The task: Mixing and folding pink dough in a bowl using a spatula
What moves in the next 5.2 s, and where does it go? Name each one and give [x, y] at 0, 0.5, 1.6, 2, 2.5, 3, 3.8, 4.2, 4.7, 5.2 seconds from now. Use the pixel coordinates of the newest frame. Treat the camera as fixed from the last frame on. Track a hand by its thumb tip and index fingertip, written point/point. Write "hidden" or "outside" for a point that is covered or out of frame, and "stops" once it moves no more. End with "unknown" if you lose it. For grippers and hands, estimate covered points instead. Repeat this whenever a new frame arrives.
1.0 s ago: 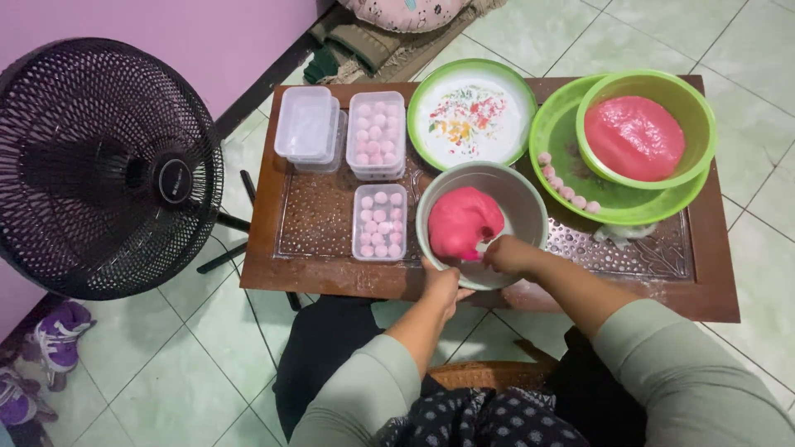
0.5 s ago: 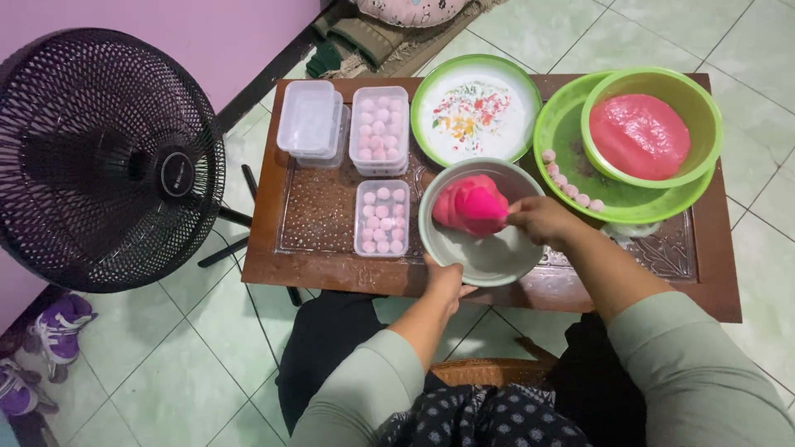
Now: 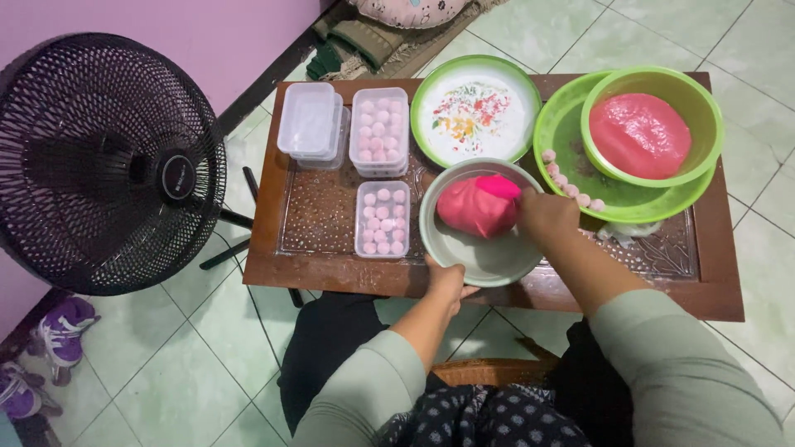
pink spatula: [508, 191] [508, 217] [511, 199] [526, 201] [499, 224] [502, 245] [480, 253] [470, 257] [502, 199] [511, 204]
lump of pink dough: [475, 207] [471, 228] [476, 219] [475, 224] [471, 228] [476, 231] [474, 233] [470, 221] [480, 206] [479, 216]
left hand: [462, 267]/[438, 253] [464, 266]/[444, 249] [462, 265]/[427, 255] [443, 255]/[437, 257] [453, 265]/[429, 263] [474, 268]/[453, 266] [478, 276]/[447, 268] [477, 267]/[452, 264] [471, 274]/[449, 268] [471, 272]/[446, 268]
right hand: [530, 205]/[531, 206] [532, 235]/[535, 239] [534, 201]/[538, 212] [551, 207]/[558, 212] [527, 239]/[524, 241] [523, 262]/[521, 260] [497, 281]/[510, 277] [471, 266]/[474, 265] [514, 207]/[512, 213] [528, 209]/[530, 230]

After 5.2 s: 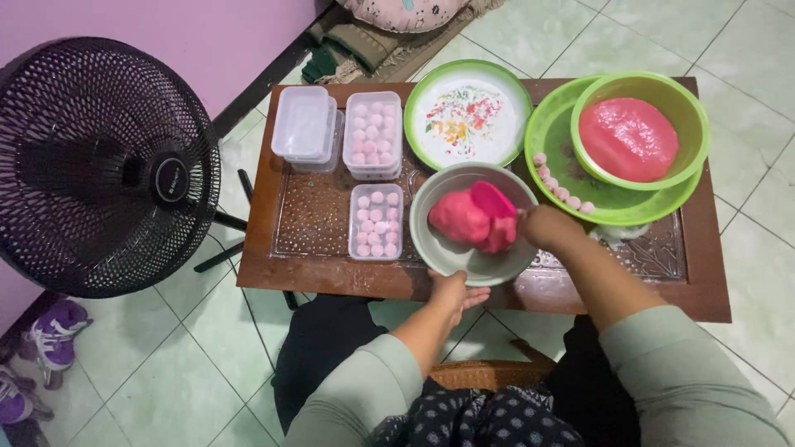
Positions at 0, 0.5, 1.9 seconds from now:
pink spatula: [502, 206] [475, 230] [529, 213]
left hand: [463, 274]/[439, 269] [460, 272]/[444, 272] [426, 246]/[409, 232]
right hand: [519, 211]/[521, 232] [493, 230]/[500, 240] [554, 218]/[544, 185]

